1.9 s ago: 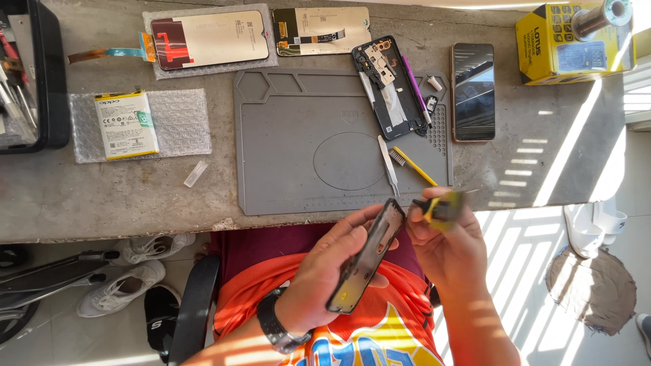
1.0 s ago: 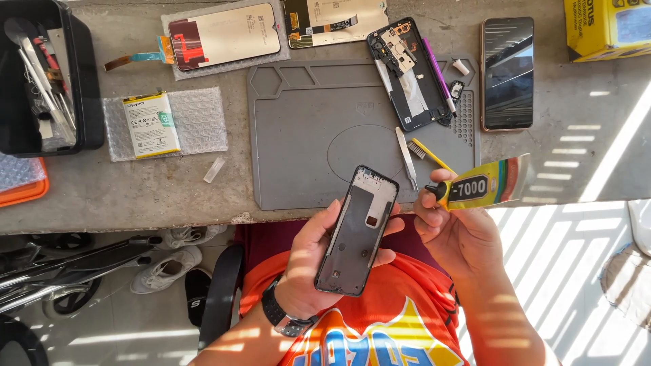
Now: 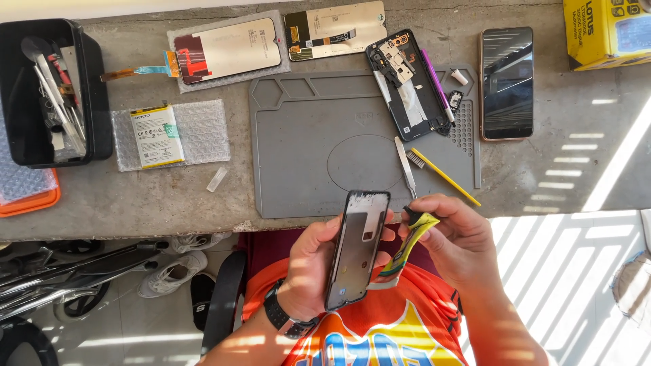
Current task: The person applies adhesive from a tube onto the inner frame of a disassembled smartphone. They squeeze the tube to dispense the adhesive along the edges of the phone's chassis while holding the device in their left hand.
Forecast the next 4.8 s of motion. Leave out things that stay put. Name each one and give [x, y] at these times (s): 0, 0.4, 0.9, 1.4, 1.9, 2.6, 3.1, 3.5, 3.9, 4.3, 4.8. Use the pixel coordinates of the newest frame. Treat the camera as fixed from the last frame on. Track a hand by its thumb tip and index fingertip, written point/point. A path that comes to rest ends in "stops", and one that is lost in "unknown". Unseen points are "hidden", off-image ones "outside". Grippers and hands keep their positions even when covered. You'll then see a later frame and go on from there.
black smartphone mid-frame: [357, 249] [360, 252] [363, 258] [370, 258] [379, 243] [385, 240] [383, 241] [384, 241] stops
yellow T-7000 adhesive tube: [405, 247] [398, 240] [426, 246] [429, 251] [431, 249] [432, 252] [428, 256] [428, 257] [430, 259] [428, 262] [426, 267]
left hand: [339, 219]/[387, 214] [348, 221]/[390, 213] [351, 235]/[392, 209] [361, 244]/[394, 211] [363, 250]/[394, 212] [369, 252]/[394, 214] [369, 257]/[393, 214] [367, 256]/[393, 213] [371, 255]/[395, 213] stops
right hand: [422, 234]/[417, 208] [411, 233]/[409, 210] [408, 247]/[415, 208] [412, 250]/[420, 223] [413, 258]/[425, 222] [419, 254]/[426, 223] [417, 254]/[423, 227] [416, 253]/[423, 228] [419, 253]/[425, 230] [417, 258]/[425, 232] [415, 271]/[424, 236]

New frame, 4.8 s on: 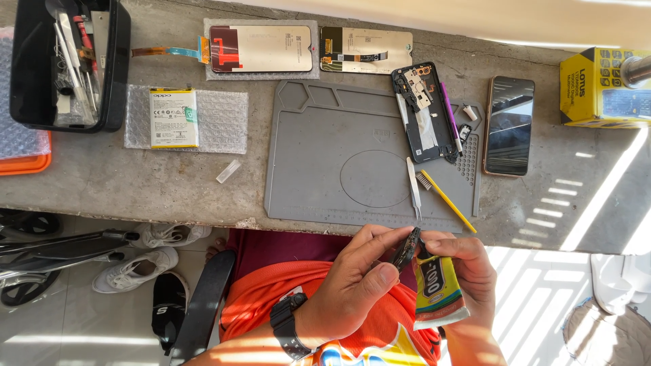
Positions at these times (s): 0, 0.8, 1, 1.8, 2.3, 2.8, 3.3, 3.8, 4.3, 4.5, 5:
black smartphone mid-frame: [404, 254] [403, 254] [401, 252] [402, 248] [401, 248] [400, 247] [399, 247] [366, 270] [372, 267] [382, 264] [403, 244]
yellow T-7000 adhesive tube: [435, 284] [430, 289] [425, 291] [420, 293] [419, 294] [419, 297] [429, 299] [467, 272] [441, 267] [427, 270] [414, 277]
left hand: [392, 264]/[410, 231] [389, 265]/[409, 230] [386, 265]/[408, 229] [389, 262]/[408, 226] [389, 260]/[407, 225] [389, 257]/[407, 225] [388, 258]/[405, 226] [349, 218]/[398, 244] [370, 233]/[396, 224] [383, 239]/[405, 217] [395, 246]/[415, 219]
right hand: [425, 286]/[434, 254] [411, 284]/[429, 259] [413, 279]/[426, 258] [422, 272]/[423, 259] [424, 270]/[423, 262] [428, 274]/[422, 262] [420, 347]/[430, 260] [454, 288]/[458, 243] [425, 269]/[436, 236] [428, 261]/[437, 242] [427, 258]/[428, 246]

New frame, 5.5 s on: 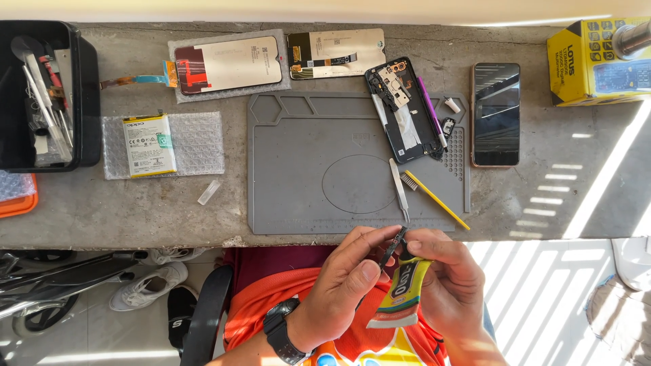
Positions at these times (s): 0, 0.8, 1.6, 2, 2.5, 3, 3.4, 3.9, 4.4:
black smartphone mid-frame: [389, 254] [391, 258] [389, 259] [368, 280] [360, 269] [376, 277] [377, 282] [378, 283] [394, 260]
yellow T-7000 adhesive tube: [402, 287] [403, 296] [397, 305] [442, 294] [451, 234] [449, 242] [458, 248] [465, 255] [456, 254]
left hand: [373, 263]/[398, 227] [375, 267]/[399, 231] [374, 268]/[397, 231] [363, 258]/[392, 227] [331, 225]/[388, 236] [362, 245]/[396, 228] [368, 256]/[398, 232] [373, 264]/[400, 232] [379, 269]/[402, 232]
right hand: [418, 269]/[415, 252] [417, 277]/[415, 260] [412, 281]/[412, 266] [432, 342]/[431, 255] [433, 251]/[427, 230] [432, 254]/[420, 228] [427, 261]/[431, 242] [429, 264]/[431, 246] [429, 267]/[427, 243]

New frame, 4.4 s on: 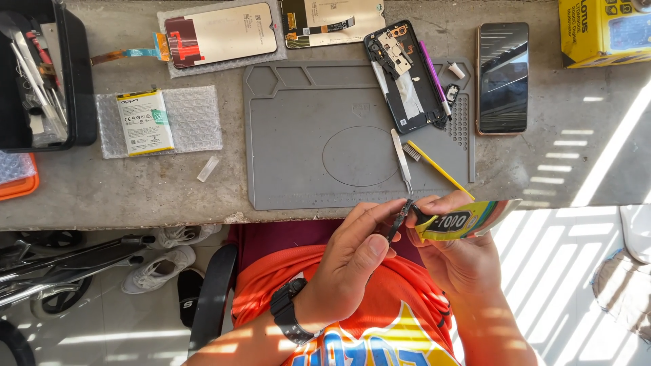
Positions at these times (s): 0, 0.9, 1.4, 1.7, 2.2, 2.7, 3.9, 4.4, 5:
black smartphone mid-frame: [396, 228] [398, 228] [399, 227] [400, 227] [399, 228] [399, 228] [365, 245] [375, 244] [387, 239]
yellow T-7000 adhesive tube: [460, 221] [458, 212] [455, 211] [453, 211] [458, 216] [454, 214] [475, 192] [469, 195] [466, 202]
left hand: [380, 236]/[404, 200] [382, 238]/[405, 202] [385, 241]/[404, 203] [386, 240]/[404, 201] [385, 242]/[403, 201] [383, 242]/[402, 201] [335, 195]/[391, 206] [353, 208]/[395, 210] [380, 221]/[402, 190]
right hand: [432, 235]/[430, 212] [434, 229]/[429, 209] [435, 228]/[429, 209] [432, 227]/[426, 209] [430, 232]/[431, 211] [430, 228]/[425, 208] [449, 222]/[436, 198] [440, 221]/[430, 195] [441, 223]/[432, 205]

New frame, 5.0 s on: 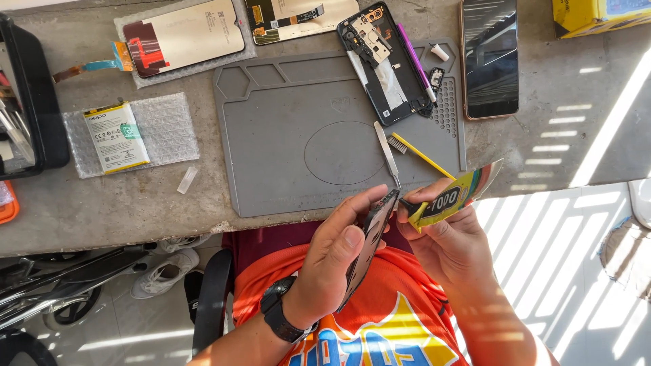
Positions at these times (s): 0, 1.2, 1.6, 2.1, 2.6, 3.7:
black smartphone mid-frame: [369, 244] [388, 226] [388, 230] [388, 232] [388, 228] [360, 250]
yellow T-7000 adhesive tube: [453, 197] [448, 200] [449, 200] [442, 204] [440, 202] [465, 209]
left hand: [359, 228]/[384, 189] [373, 245]/[388, 192] [376, 251]/[388, 193] [377, 253]/[387, 195] [375, 249]/[385, 192] [349, 223]/[374, 188]

